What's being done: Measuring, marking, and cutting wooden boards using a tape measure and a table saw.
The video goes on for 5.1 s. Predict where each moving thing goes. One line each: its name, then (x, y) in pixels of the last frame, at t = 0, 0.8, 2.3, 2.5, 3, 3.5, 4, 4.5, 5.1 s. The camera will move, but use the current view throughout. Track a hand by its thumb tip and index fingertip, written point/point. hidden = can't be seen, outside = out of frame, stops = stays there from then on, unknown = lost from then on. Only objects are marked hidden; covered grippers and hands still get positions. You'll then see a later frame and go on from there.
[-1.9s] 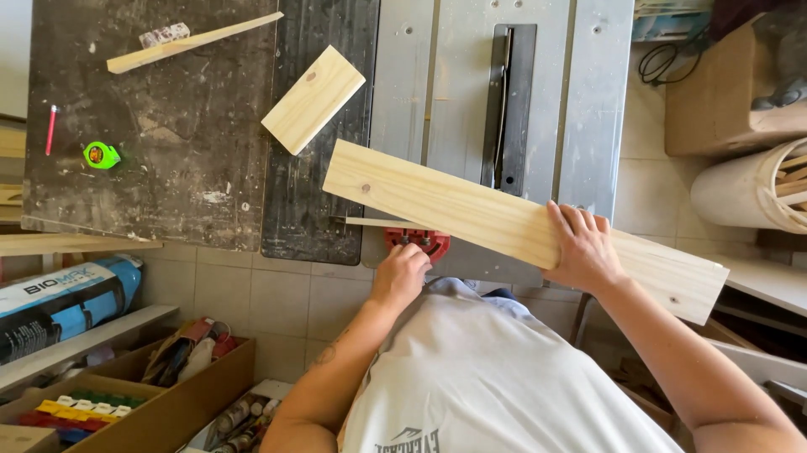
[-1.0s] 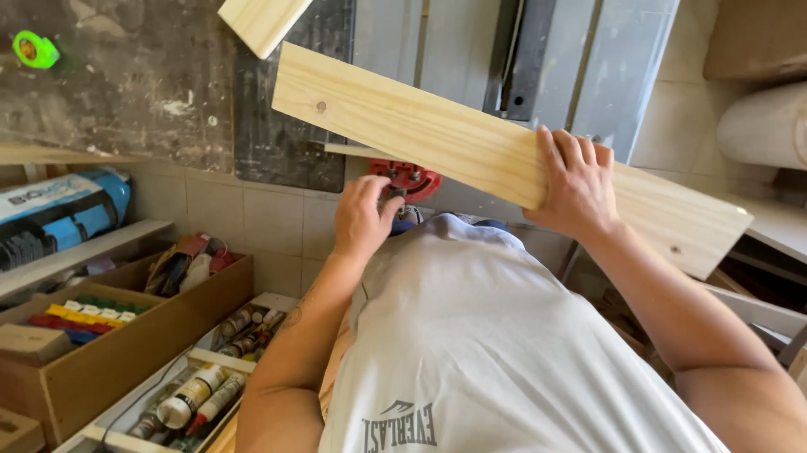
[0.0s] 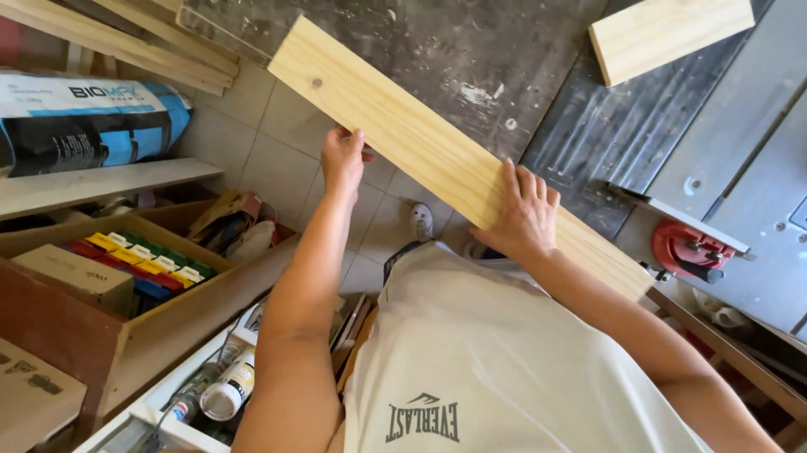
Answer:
long pine board: (456, 170) (404, 97) (421, 120) stops
green tape measure: outside outside (297, 69) (295, 82) (286, 88) (413, 98) (432, 98) (454, 115) (456, 120)
red pencil: outside outside (262, 51) (247, 53) (231, 58) outside outside outside outside
left hand: (360, 128)/(354, 127) outside (299, 56)/(304, 68) (289, 66)/(286, 69) (267, 89)/(263, 71) outside outside outside outside
right hand: (475, 231)/(507, 159) (392, 110)/(412, 42) (269, 51)/(295, 19) (285, 47)/(295, 47) (263, 96)/(284, 76) (399, 85)/(401, 95) (426, 83)/(428, 100) (450, 98)/(453, 115) (452, 108)/(454, 122)

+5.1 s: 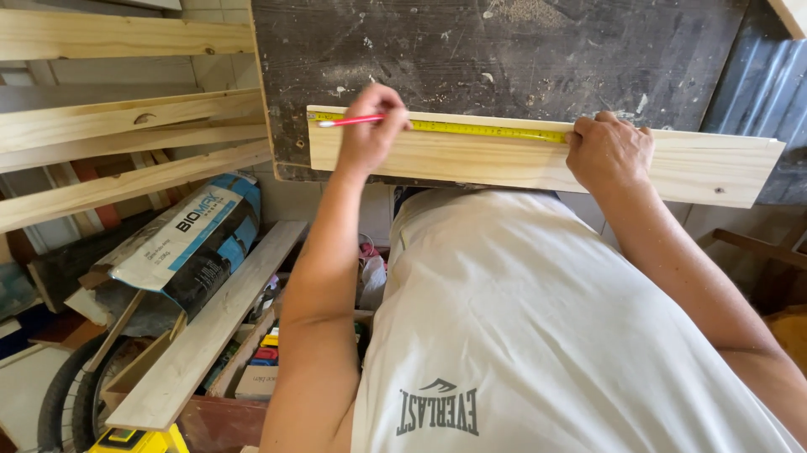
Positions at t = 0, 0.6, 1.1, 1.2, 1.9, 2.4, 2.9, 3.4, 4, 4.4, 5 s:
long pine board: (540, 154) (540, 154) (540, 154) (540, 154) (540, 154) (540, 154) (540, 154) (521, 159) (621, 241) outside outside
short pine block: (792, 15) (792, 15) (792, 15) (792, 15) (792, 15) (792, 15) (792, 15) (792, 15) (792, 15) (792, 15) outside
green tape measure: (579, 137) (580, 137) (579, 136) (580, 135) (578, 137) (578, 137) (568, 115) (557, 92) stops
red pencil: (356, 121) (414, 113) (417, 113) (418, 112) (417, 111) (403, 103) (384, 25) (379, 45) stops
left hand: (403, 108)/(406, 106) (444, 123)/(443, 118) (444, 121)/(444, 118) (444, 121)/(444, 117) (444, 119)/(445, 117) (436, 106)/(437, 102) (386, 52)/(373, 67) (376, 183)/(384, 101) (465, 260)/(501, 184) (775, 130)/(773, 72) outside
right hand: (577, 132)/(578, 140) (579, 132)/(579, 140) (579, 132)/(579, 138) (579, 131)/(579, 138) (579, 131)/(578, 138) (571, 133)/(574, 142) (530, 69)/(549, 76) (529, 201)/(538, 119) (650, 286)/(700, 217) outside outside

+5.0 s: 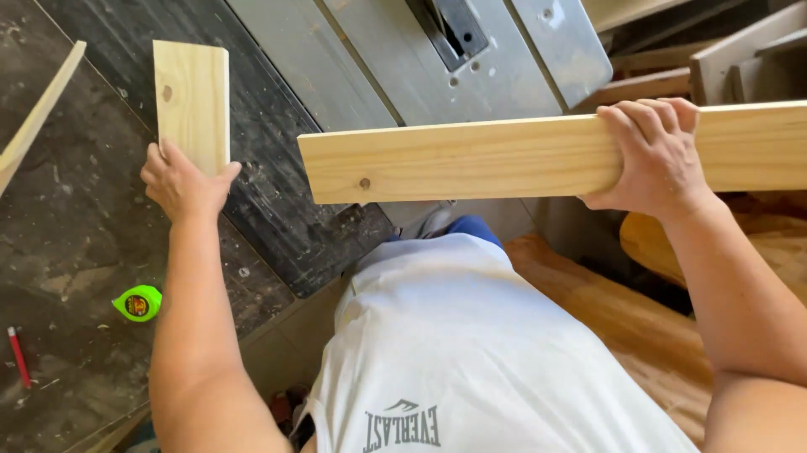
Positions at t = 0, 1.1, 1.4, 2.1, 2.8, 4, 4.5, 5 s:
long pine board: (574, 156) (550, 39) (544, 39) (551, 37) (537, 23) (532, 20) (530, 13) (525, 6)
short pine block: (193, 111) (203, 157) stops
red miter gauge: hidden (445, 182) (446, 176) (446, 182) (437, 172) (432, 166) (428, 161) (425, 154)
left hand: (239, 164)/(172, 142) (468, 163)/(403, 96) (467, 160)/(418, 91) (454, 164)/(430, 97) (454, 150)/(420, 83) (446, 143)/(414, 75) (443, 137)/(411, 69) (442, 130)/(408, 63)
right hand: (590, 192)/(602, 115) (580, 68)/outside (569, 74)/(541, 9) (454, 200)/(452, 207) (492, 207)/(486, 210) (537, 64)/outside (535, 57)/outside (532, 50)/outside

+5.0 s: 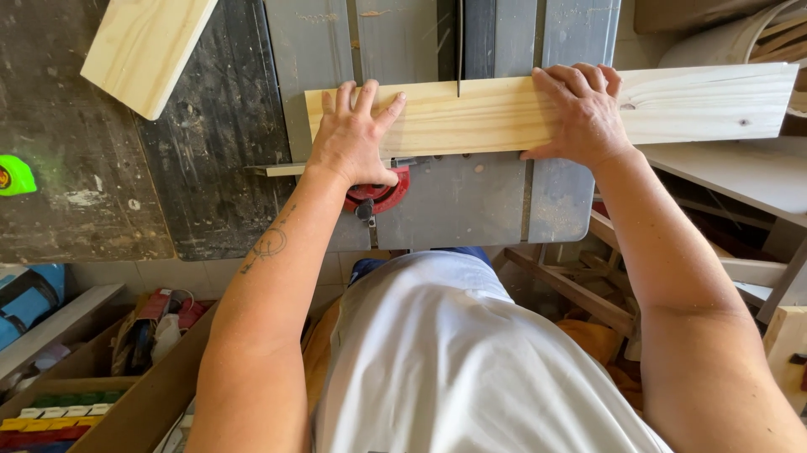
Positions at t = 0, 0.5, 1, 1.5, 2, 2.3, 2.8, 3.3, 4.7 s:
long pine board: (549, 113) (548, 102) (546, 93) (547, 84) (547, 74) (546, 67) (545, 55) (635, 38) (527, 263)
short pine block with knot: hidden hidden hidden hidden hidden hidden hidden (382, 55) (336, 139)
red miter gauge: (376, 187) (376, 179) (375, 170) (375, 164) (373, 157) (373, 151) (373, 142) (372, 128) (367, 212)
left hand: (397, 180)/(401, 97) (397, 171)/(401, 87) (397, 161)/(401, 77) (394, 154)/(401, 69) (394, 145)/(400, 58) (394, 141)/(400, 53) (392, 131)/(400, 38) (389, 119)/(397, 23) (354, 197)/(343, 142)
right hand: (527, 159)/(537, 74) (528, 152)/(538, 63) (529, 144)/(539, 53) (530, 135)/(540, 43) (532, 128)/(541, 32) (532, 122)/(541, 26) (534, 111)/(542, 13) (536, 101)/(546, 2) (454, 277)/(468, 208)

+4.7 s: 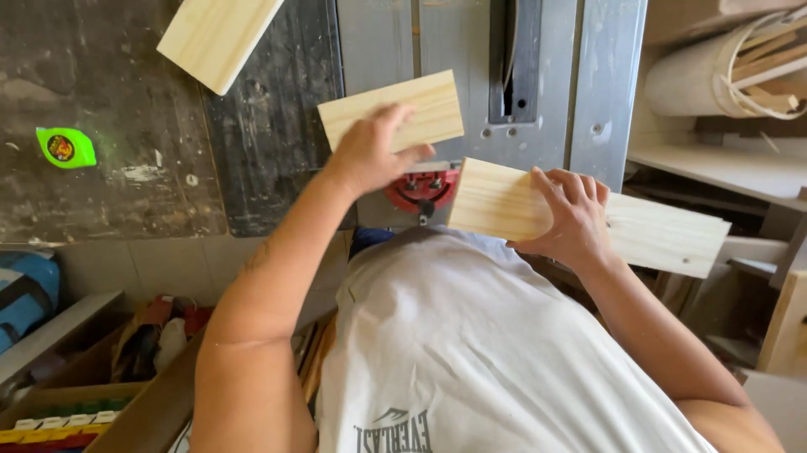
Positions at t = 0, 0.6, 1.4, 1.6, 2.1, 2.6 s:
long pine board: (586, 219) (446, 260) (254, 229) (160, 227) (63, 207) (66, 201)
left hand: (431, 156)/(417, 109) (282, 209)/(318, 208) (83, 254)/(107, 240) outside outside outside
right hand: (510, 240)/(530, 170) (386, 293)/(370, 216) (275, 275)/(228, 201) (183, 271)/(128, 204) (75, 243)/(47, 173) (59, 152)/(49, 124)

